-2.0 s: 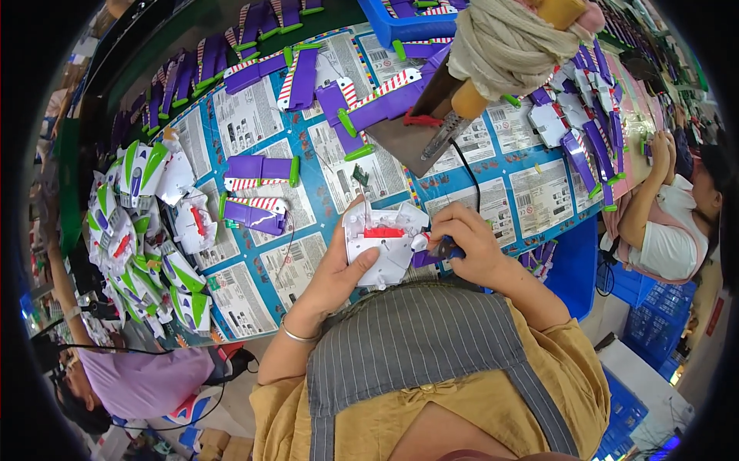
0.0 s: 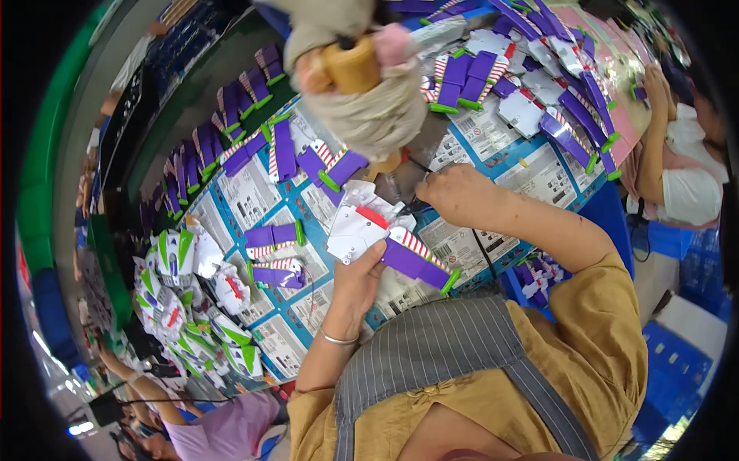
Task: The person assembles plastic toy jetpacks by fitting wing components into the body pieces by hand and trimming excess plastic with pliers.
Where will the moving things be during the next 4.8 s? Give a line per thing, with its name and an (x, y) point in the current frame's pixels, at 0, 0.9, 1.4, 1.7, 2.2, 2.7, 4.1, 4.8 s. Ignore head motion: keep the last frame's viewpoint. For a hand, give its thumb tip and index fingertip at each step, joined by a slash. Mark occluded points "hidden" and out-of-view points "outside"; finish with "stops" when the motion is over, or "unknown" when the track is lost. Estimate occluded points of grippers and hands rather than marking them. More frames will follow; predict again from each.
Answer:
white jetpack body with red bar: (363, 228) (357, 216) (362, 218) (363, 220) (408, 277) stops
purple striped wing: (416, 260) (419, 241) (425, 237) (426, 238) (460, 282) stops
blue-handled pliers: (416, 205) (414, 194) (414, 194) (413, 194) (446, 243) (447, 240) (464, 231) (468, 230)
purple striped wing: (320, 169) (320, 169) (320, 169) (320, 169) (320, 169) (320, 169) (337, 177) (353, 286)
purple striped wing: (277, 274) (277, 274) (277, 274) (277, 274) (277, 274) (291, 254) (294, 263) (294, 263)
left hand: (383, 245)/(370, 222) (377, 229)/(363, 207) (387, 230)/(366, 207) (388, 232)/(367, 208) (314, 299)/(309, 278) (310, 239)/(296, 221) (342, 153)/(314, 140) (349, 262)/(326, 245)
right hand: (438, 200)/(433, 196) (437, 192)/(425, 187) (440, 194)/(425, 189) (439, 194)/(427, 190) (470, 231)/(466, 230) (468, 230)/(465, 229) (474, 231)/(464, 219) (475, 228)/(460, 217)

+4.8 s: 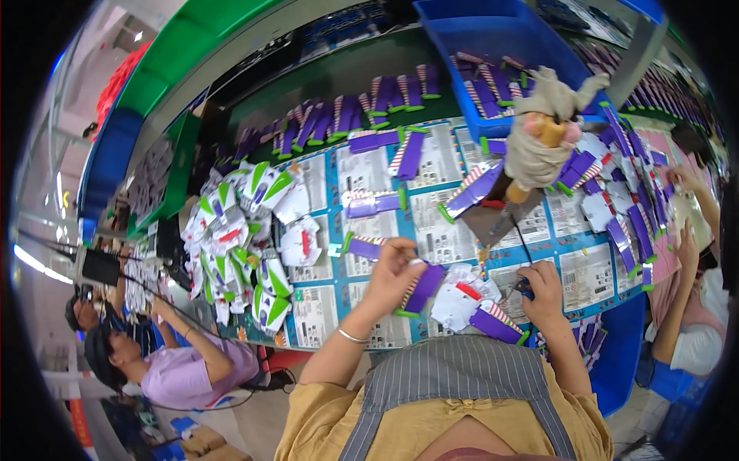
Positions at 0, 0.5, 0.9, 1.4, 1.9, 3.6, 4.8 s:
white jetpack body with red bar: (462, 300) (462, 300) (462, 300) (464, 309) (462, 309) (465, 264) (469, 267)
purple striped wing: (498, 324) (498, 324) (498, 324) (504, 333) (505, 331) (508, 303) (514, 303)
blue-handled pliers: (523, 287) (498, 296) (500, 289) (490, 292) (486, 293) (496, 243) (496, 243)
purple striped wing: (420, 288) (399, 338) (420, 323) (435, 304) (429, 295) (439, 217) (440, 218)
left hand: (423, 269)/(414, 246) (403, 329)/(400, 319) (408, 325)/(412, 314) (434, 297)/(431, 287) (430, 292)/(431, 279) (447, 230)/(461, 232) (451, 233)/(465, 236)
right hand: (528, 289)/(523, 273) (505, 303)/(493, 268) (499, 299)/(490, 282) (493, 304)/(484, 282) (492, 305)/(483, 286) (515, 253)/(506, 246) (516, 253)/(504, 244)

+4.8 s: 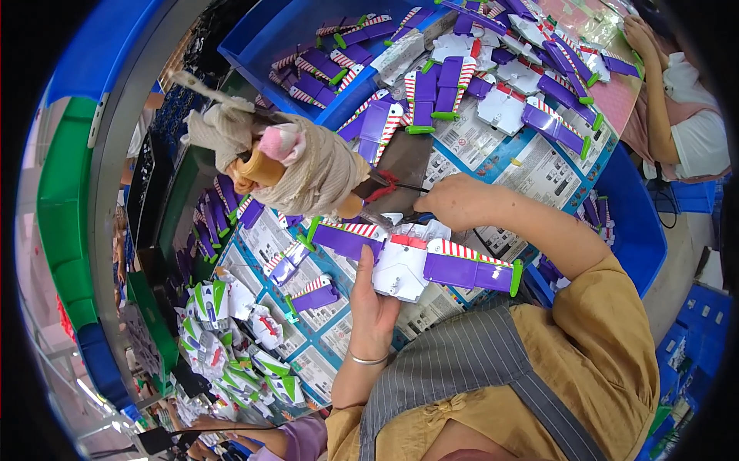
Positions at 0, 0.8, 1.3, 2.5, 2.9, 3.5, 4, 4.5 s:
white jetpack body with red bar: (403, 262) (456, 281) (537, 129) (496, 81) stops
purple striped wing: (470, 267) (504, 292) (576, 182) (547, 113) stops
blue-handled pliers: (419, 217) (459, 239) (590, 125) (421, 303) (483, 327) (463, 294) (449, 274) (441, 260)
purple striped wing: (345, 237) (399, 273) (498, 77) (450, 47) stops
purple striped wing: (313, 295) (313, 295) (313, 295) (425, 327) (476, 356) (447, 269) (450, 290) (450, 282)
white jetpack body with red bar: (266, 327) (267, 320) (398, 301) (388, 297) (409, 289) (397, 293) (401, 296) (392, 280)
left hand: (361, 247)/(381, 234) (280, 332)/(261, 316) (424, 324)/(416, 308) (374, 352)/(389, 337) (414, 319)/(402, 302) (391, 302)/(367, 279) (394, 306)/(371, 274) (414, 297)/(399, 275)
right hand: (444, 213)/(429, 211) (481, 244)/(475, 230) (578, 123)/(575, 109) (404, 327)/(394, 306) (479, 361)/(456, 350) (447, 297)/(437, 295) (440, 286)/(433, 270) (452, 263)/(436, 248)

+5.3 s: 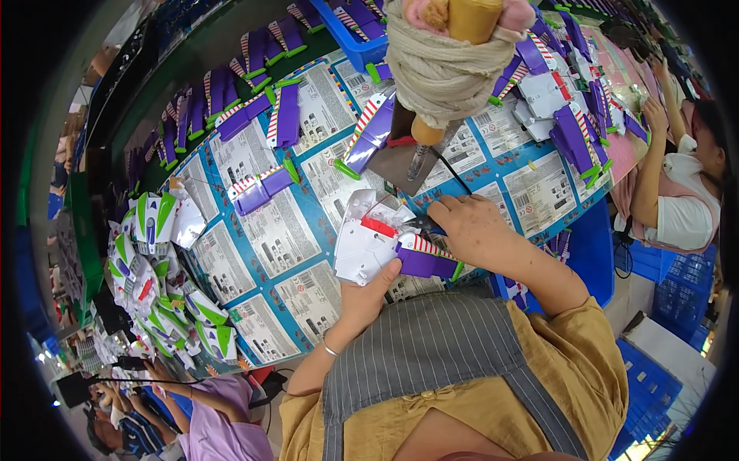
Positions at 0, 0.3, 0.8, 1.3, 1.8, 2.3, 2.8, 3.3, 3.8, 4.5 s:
blue-handled pliers: (426, 225) (424, 211) (413, 182) (415, 181) (417, 181) (426, 185) (436, 226) (472, 216) (466, 221) (465, 215)
purple striped wing: (427, 259) (427, 253) (416, 237) (425, 227) (431, 227) (432, 237) (446, 274) stops
white jetpack body with red bar: (371, 239) (372, 227) (359, 199) (364, 198) (364, 196) (371, 207) (394, 262) stops
purple striped wing: (261, 189) (261, 189) (261, 189) (261, 189) (261, 189) (264, 187) (266, 186) (331, 209) stops
purple striped wing: (284, 115) (284, 115) (284, 115) (284, 115) (284, 115) (284, 115) (284, 115) (284, 115) (281, 108) (280, 231)
left hand: (397, 264)/(380, 236) (396, 252)/(377, 225) (380, 221)/(368, 196) (389, 214)/(372, 191) (389, 211)/(375, 190) (395, 229)/(380, 204) (266, 198)/(247, 177) (294, 188)/(291, 183) (281, 146)/(294, 115) outside
right hand: (447, 233)/(442, 213) (455, 213)/(449, 202) (438, 184)/(434, 176) (440, 185)/(434, 173) (442, 184)/(434, 173) (444, 188)/(439, 180) (459, 223)/(448, 214) (469, 225)/(469, 200) (459, 235)/(464, 205) (458, 226)/(464, 203)

